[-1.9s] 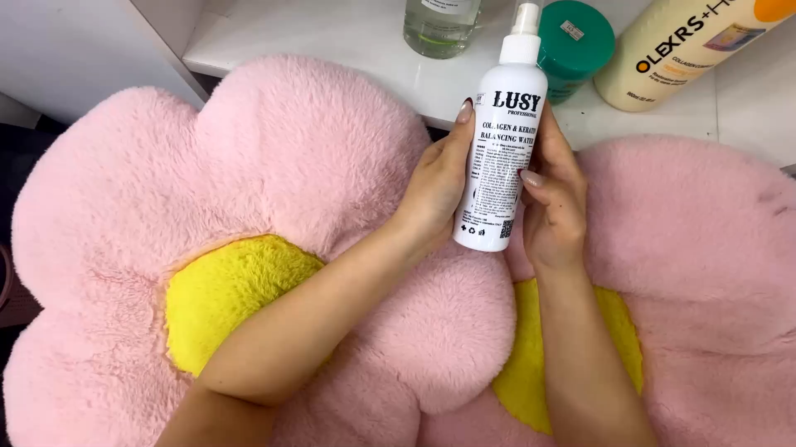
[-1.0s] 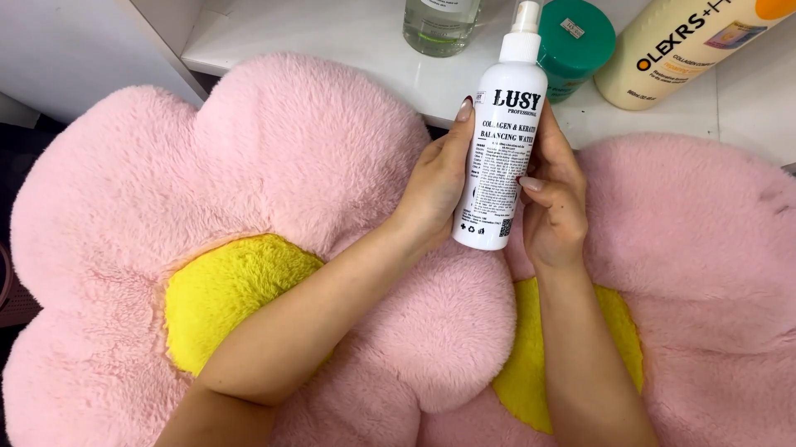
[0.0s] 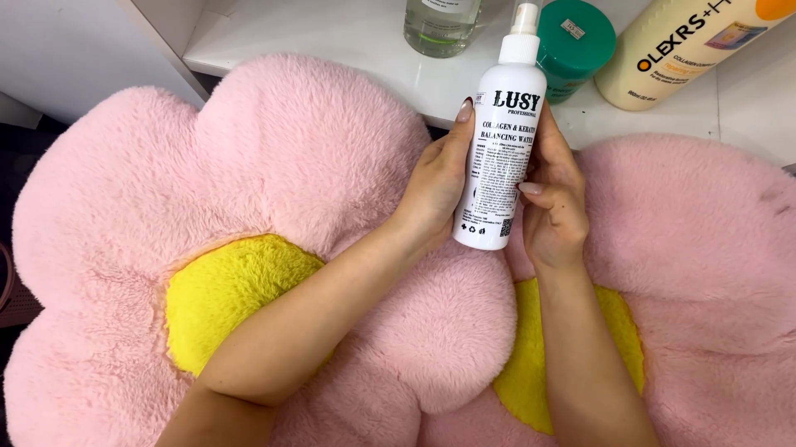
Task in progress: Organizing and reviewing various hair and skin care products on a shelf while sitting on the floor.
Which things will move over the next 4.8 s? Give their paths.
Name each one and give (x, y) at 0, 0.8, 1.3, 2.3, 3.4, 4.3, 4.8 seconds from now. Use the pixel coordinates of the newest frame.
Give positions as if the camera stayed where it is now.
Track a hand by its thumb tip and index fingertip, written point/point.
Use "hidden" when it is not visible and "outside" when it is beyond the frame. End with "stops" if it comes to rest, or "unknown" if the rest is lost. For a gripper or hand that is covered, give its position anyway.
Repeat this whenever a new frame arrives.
right hand: (529, 193)/(537, 94) (527, 192)/(533, 96) (526, 191)/(535, 95) (535, 166)/(533, 97) (551, 147)/(528, 102) (635, 134)/(568, 96) (672, 132)/(577, 105)

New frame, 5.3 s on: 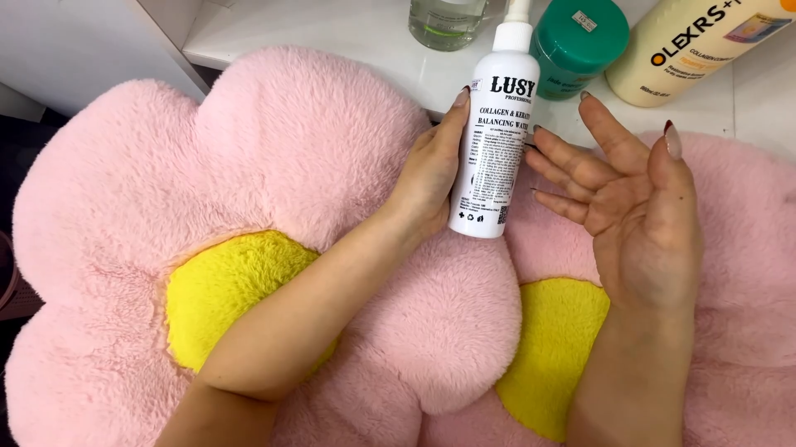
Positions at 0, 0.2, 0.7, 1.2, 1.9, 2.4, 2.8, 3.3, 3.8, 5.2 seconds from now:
white LUSY spray bottle: (496, 130) (496, 130) (496, 129) (496, 127) (493, 129) (490, 131) (493, 129) (517, 128) (532, 135) (534, 196)
left hand: (463, 96)/(503, 116) (461, 97)/(502, 114) (461, 96)/(500, 116) (460, 96)/(500, 114) (453, 101)/(496, 110) (447, 101)/(492, 113) (447, 100)/(494, 111) (452, 91)/(490, 102) (466, 101)/(490, 104) (538, 150)/(533, 161)
right hand: (678, 137)/(580, 102) (675, 137)/(580, 101) (655, 135)/(574, 107) (632, 137)/(559, 118) (627, 136)/(556, 117) (626, 137)/(554, 119) (624, 140)/(551, 122) (589, 138)/(545, 115) (582, 133)/(535, 124) (552, 157)/(493, 193)

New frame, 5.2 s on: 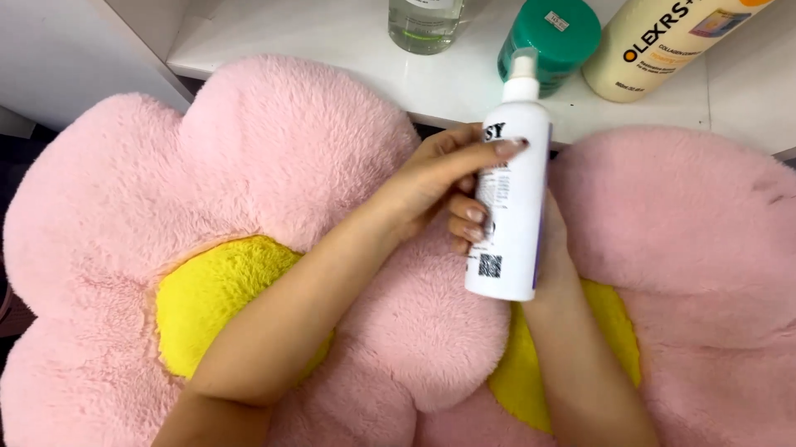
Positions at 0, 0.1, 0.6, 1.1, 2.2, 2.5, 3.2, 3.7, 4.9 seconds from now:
white LUSY spray bottle: (510, 189) (498, 189) (507, 170) (504, 156) (497, 122) (485, 114) (501, 115) hidden hidden
left hand: (508, 143)/(508, 155) (489, 121)/(496, 168) (465, 109)/(468, 149) (500, 211)/(569, 160) (510, 164)/(483, 118) (513, 195)/(505, 112) (531, 116)/(497, 83) unknown
right hand: (527, 151)/(471, 188) (524, 152)/(454, 172) (550, 141)/(461, 162) (559, 147)/(516, 128) (519, 166)/(534, 115) (554, 129)/(512, 100) (460, 183)/(485, 108) unknown

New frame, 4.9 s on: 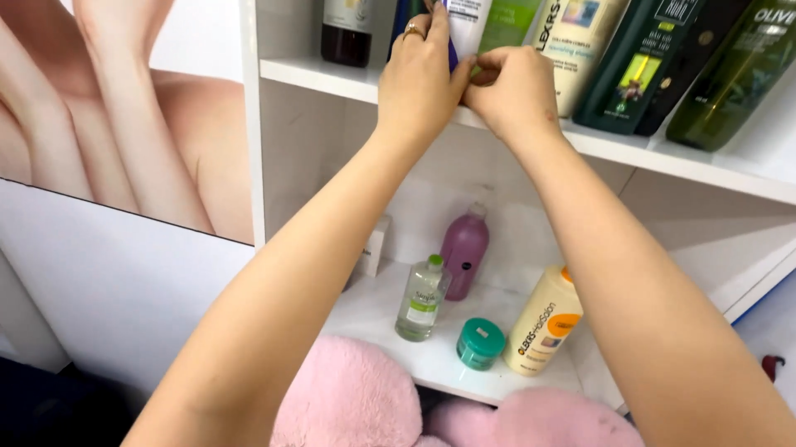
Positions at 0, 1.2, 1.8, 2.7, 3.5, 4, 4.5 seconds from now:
clear Simple micellar water bottle: (423, 299) (442, 336) (459, 381) (466, 379) stops
left hand: (467, 61)/outside (462, 364)/(421, 328) (434, 389)/(434, 372) (427, 381)/(438, 358) (441, 391)/(440, 362) (460, 404)/(439, 361) (436, 388)/(437, 362)
right hand: (463, 81)/(474, 75) (477, 357)/(463, 352) (459, 403)/(458, 380) (494, 399)/(468, 377) stops

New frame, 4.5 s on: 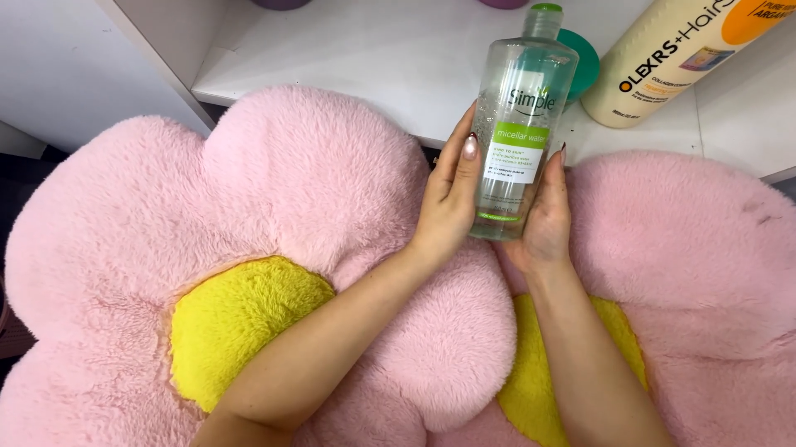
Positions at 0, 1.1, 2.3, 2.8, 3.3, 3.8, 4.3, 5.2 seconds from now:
clear Simple micellar water bottle: (519, 130) (508, 148) (522, 158) (512, 157) stops
left hand: (473, 147)/(477, 107) (469, 139)/(508, 140) (490, 161)/(488, 97) (485, 154)/(481, 100) (485, 154)/(481, 100) (487, 157)/(482, 101) stops
right hand: (562, 155)/(519, 129) (552, 157)/(537, 118) (561, 180)/(510, 148) (559, 163)/(503, 140) stops

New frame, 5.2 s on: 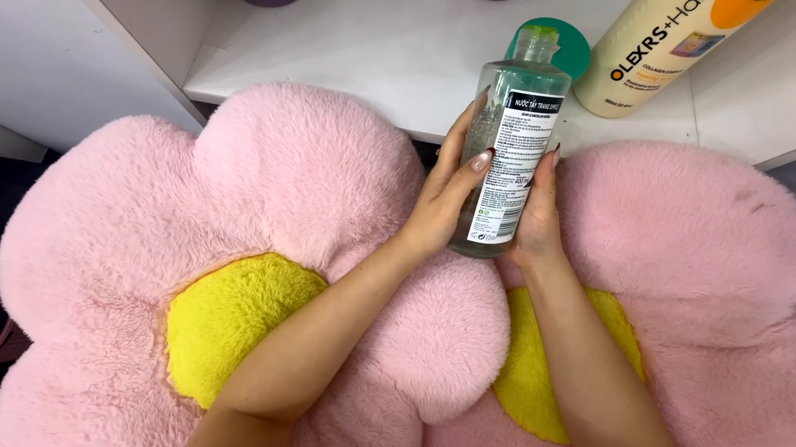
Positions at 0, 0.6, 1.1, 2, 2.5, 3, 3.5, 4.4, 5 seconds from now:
right hand: (556, 154)/(503, 134) (554, 154)/(504, 134) (554, 154)/(503, 133) (553, 153)/(505, 133) (552, 153)/(505, 131) (551, 151)/(507, 130) (553, 151)/(504, 130) (550, 151)/(502, 133) (525, 162)/(506, 132)

